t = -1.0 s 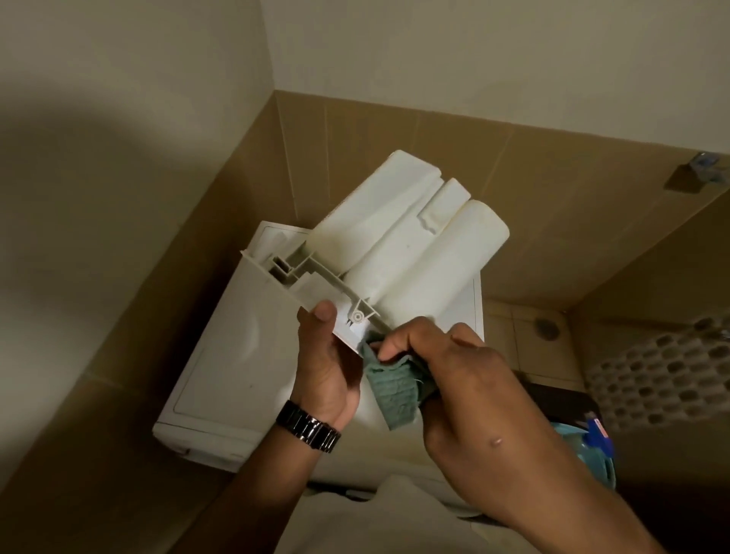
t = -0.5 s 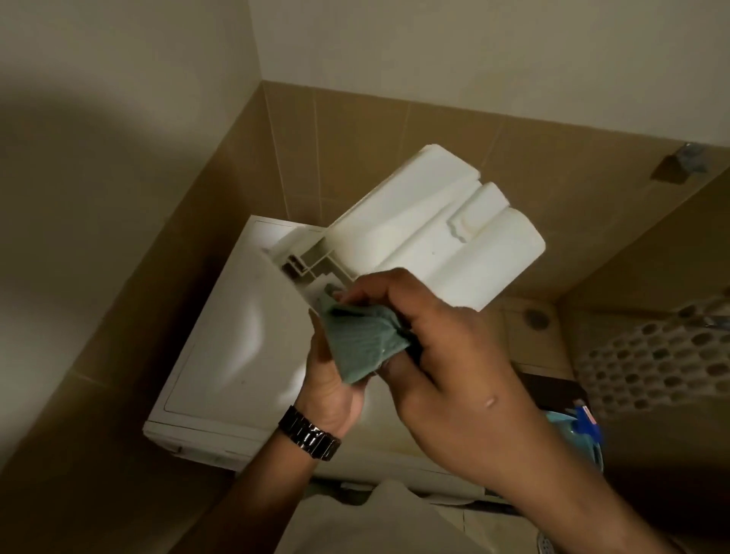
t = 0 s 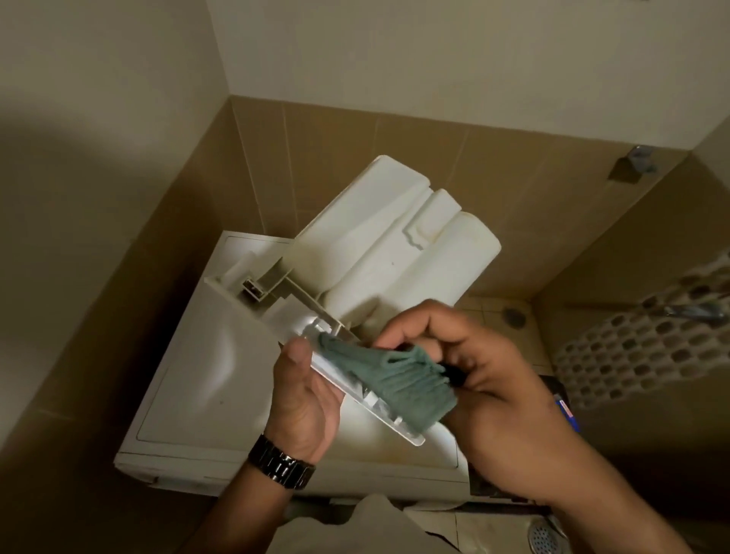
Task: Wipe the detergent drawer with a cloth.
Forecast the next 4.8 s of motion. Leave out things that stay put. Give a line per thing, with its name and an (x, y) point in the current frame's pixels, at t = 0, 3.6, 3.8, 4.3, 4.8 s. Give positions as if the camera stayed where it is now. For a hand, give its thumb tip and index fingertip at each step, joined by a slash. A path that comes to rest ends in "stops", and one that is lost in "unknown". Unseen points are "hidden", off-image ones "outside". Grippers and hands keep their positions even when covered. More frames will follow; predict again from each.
white plastic detergent drawer: (365, 274) (346, 239) (331, 235) (332, 242) (354, 248)
green cleaning cloth: (401, 380) (413, 337) (412, 349) (421, 376) (469, 372)
left hand: (301, 333)/(370, 315) (309, 296)/(345, 264) (292, 292)/(330, 267) (275, 302)/(327, 270) (343, 317)/(349, 281)
right hand: (411, 395)/(377, 354) (422, 334)/(401, 315) (422, 350)/(389, 330) (418, 378)/(391, 363) (477, 359)/(465, 330)

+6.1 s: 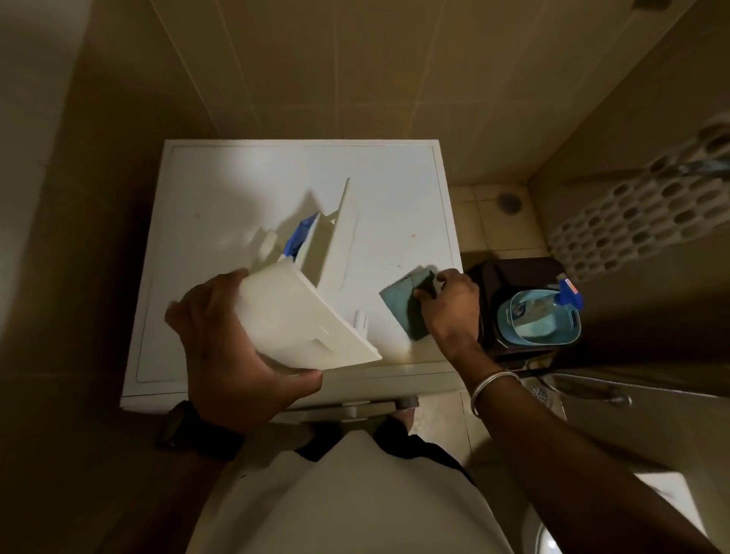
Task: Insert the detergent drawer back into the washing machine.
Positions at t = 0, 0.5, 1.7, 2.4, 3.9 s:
white plastic detergent drawer: (310, 286) (318, 307) (302, 480) (206, 532) (207, 480)
left hand: (323, 366)/(246, 271) (302, 378)/(309, 319) outside/(209, 490) outside (119, 532)/(162, 521)
right hand: (420, 292)/(438, 280) (396, 311)/(367, 309) (377, 529)/(363, 480) outside/(260, 532) (235, 543)/(251, 486)

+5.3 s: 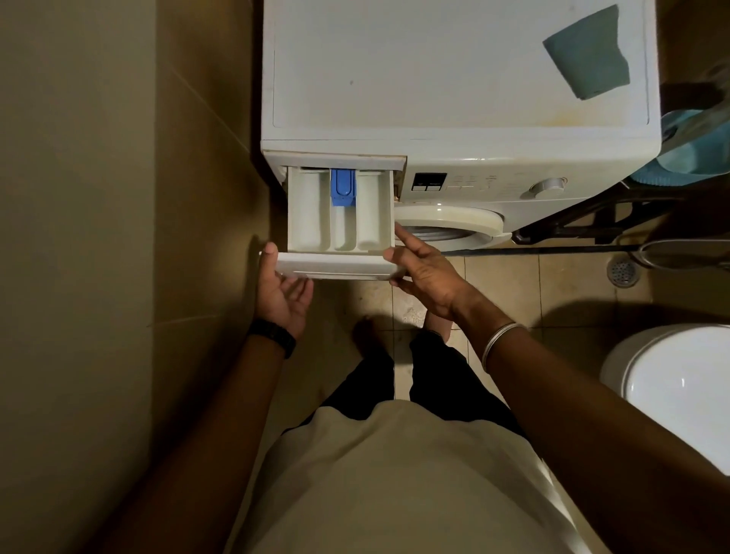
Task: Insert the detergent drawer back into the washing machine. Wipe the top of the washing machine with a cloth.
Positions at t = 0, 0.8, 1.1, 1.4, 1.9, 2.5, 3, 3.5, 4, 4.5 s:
white plastic detergent drawer: (339, 225) (339, 215) (337, 203) (331, 187) (333, 176) (335, 169) stops
green cleaning cloth: (589, 53) (589, 53) (589, 53) (589, 53) (589, 53) (589, 53) (582, 59) (560, 78) (421, 213) (365, 179)
left hand: (276, 247)/(290, 261) (275, 228)/(292, 240) (280, 197)/(295, 220) (279, 164)/(295, 186) (271, 138)/(285, 168) (264, 129)/(282, 161) (273, 142)/(262, 178) (480, 194)/(441, 200) (416, 209)/(407, 212) (405, 179)/(368, 185)
right hand: (384, 256)/(389, 226) (377, 239)/(383, 247) (375, 208)/(383, 220) (372, 168)/(374, 193) (371, 151)/(372, 180) (454, 134)/(455, 146) (605, 39)/outside (565, 79)/(560, 63) (424, 193)/(416, 173) (464, 172)/(472, 173)

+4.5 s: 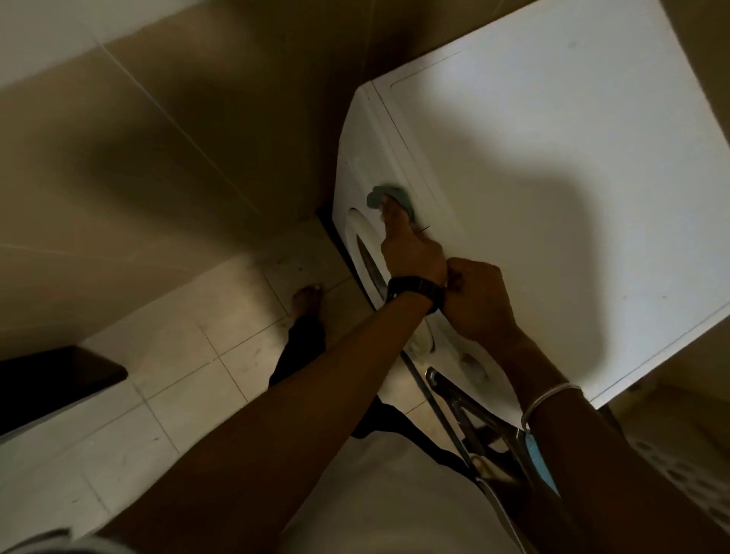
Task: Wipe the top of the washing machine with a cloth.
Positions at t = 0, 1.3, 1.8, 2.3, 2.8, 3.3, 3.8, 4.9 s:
green cleaning cloth: (391, 202) (366, 175) (371, 136) (364, 182) (371, 139) (365, 189) (404, 228) (576, 225)
left hand: (409, 237)/(386, 207) (389, 221)/(365, 181) (384, 198)/(367, 142) (384, 209)/(365, 179) (386, 200)/(365, 146) (380, 213)/(374, 193) (404, 250)/(394, 220) (630, 149)/(561, 191)
right hand: (443, 284)/(443, 291) (449, 282)/(452, 288) (440, 232)/(457, 183) (441, 233)/(458, 183) (439, 232)/(457, 183) (440, 232)/(457, 182) (438, 235)/(457, 184) (590, 220)/(588, 200)

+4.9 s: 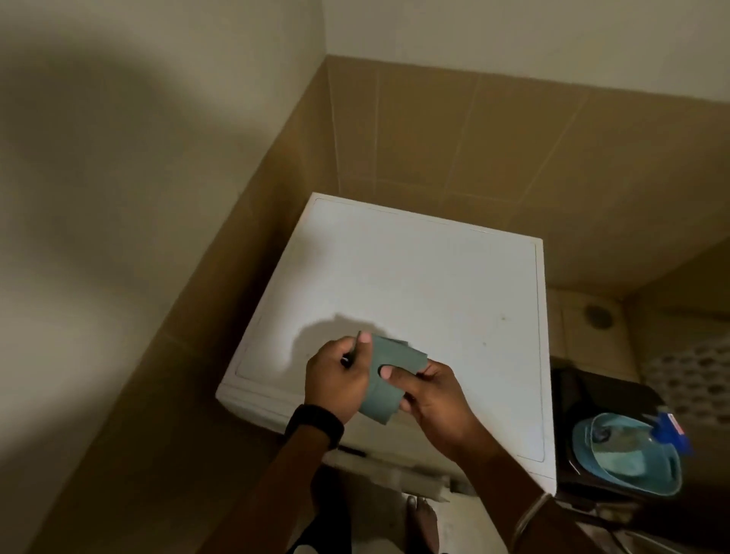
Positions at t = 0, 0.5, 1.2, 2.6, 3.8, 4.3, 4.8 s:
green cleaning cloth: (388, 375) (374, 272) (333, 220) (517, 245) (392, 241) (327, 230) (320, 230)
left hand: (364, 329)/(363, 365) (340, 323)/(321, 266) (360, 331)/(340, 276) (372, 318)/(353, 264) (322, 353)/(310, 288) (312, 368)/(288, 301) (313, 369)/(289, 302)
right hand: (385, 374)/(379, 359) (376, 274)/(375, 253) (311, 223)/(318, 204) (503, 248)/(503, 233) (368, 242)/(375, 227) (301, 234)/(310, 217) (290, 233)/(312, 212)

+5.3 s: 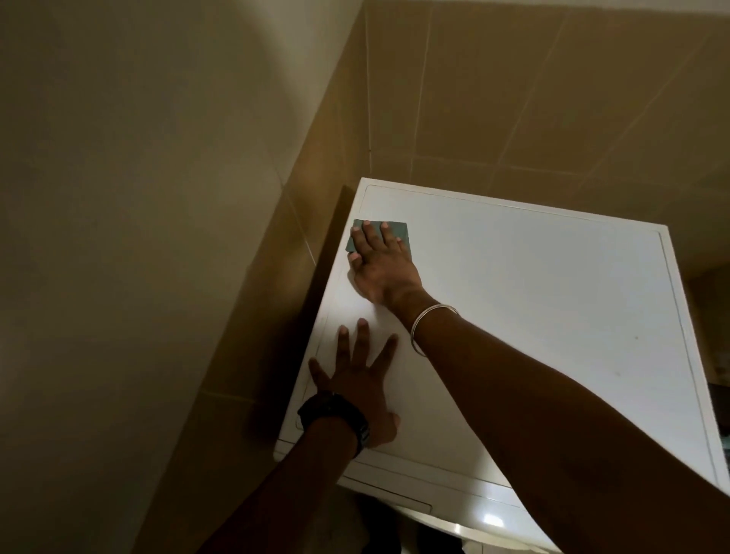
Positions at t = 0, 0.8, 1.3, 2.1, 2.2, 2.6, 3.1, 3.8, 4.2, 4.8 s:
green cleaning cloth: (379, 242) (407, 265) (599, 299) (666, 357) (667, 359) (583, 350) (400, 307) (361, 318) (357, 345) (432, 355)
left hand: (400, 415)/(393, 330) (435, 442)/(392, 334) (445, 449)/(400, 337) (441, 457)/(401, 342) (444, 455)/(402, 341) (432, 439)/(395, 348) (409, 450)/(385, 378) (399, 454)/(380, 397) (389, 470)/(382, 434) (393, 457)/(389, 414)
right hand: (356, 254)/(361, 225) (390, 284)/(391, 258) (585, 312)/(583, 284) (647, 372)/(644, 340) (646, 374)/(643, 342) (556, 363)/(555, 331) (371, 326)/(377, 295) (333, 346)/(333, 310) (330, 368)/(331, 340) (419, 372)/(413, 344)

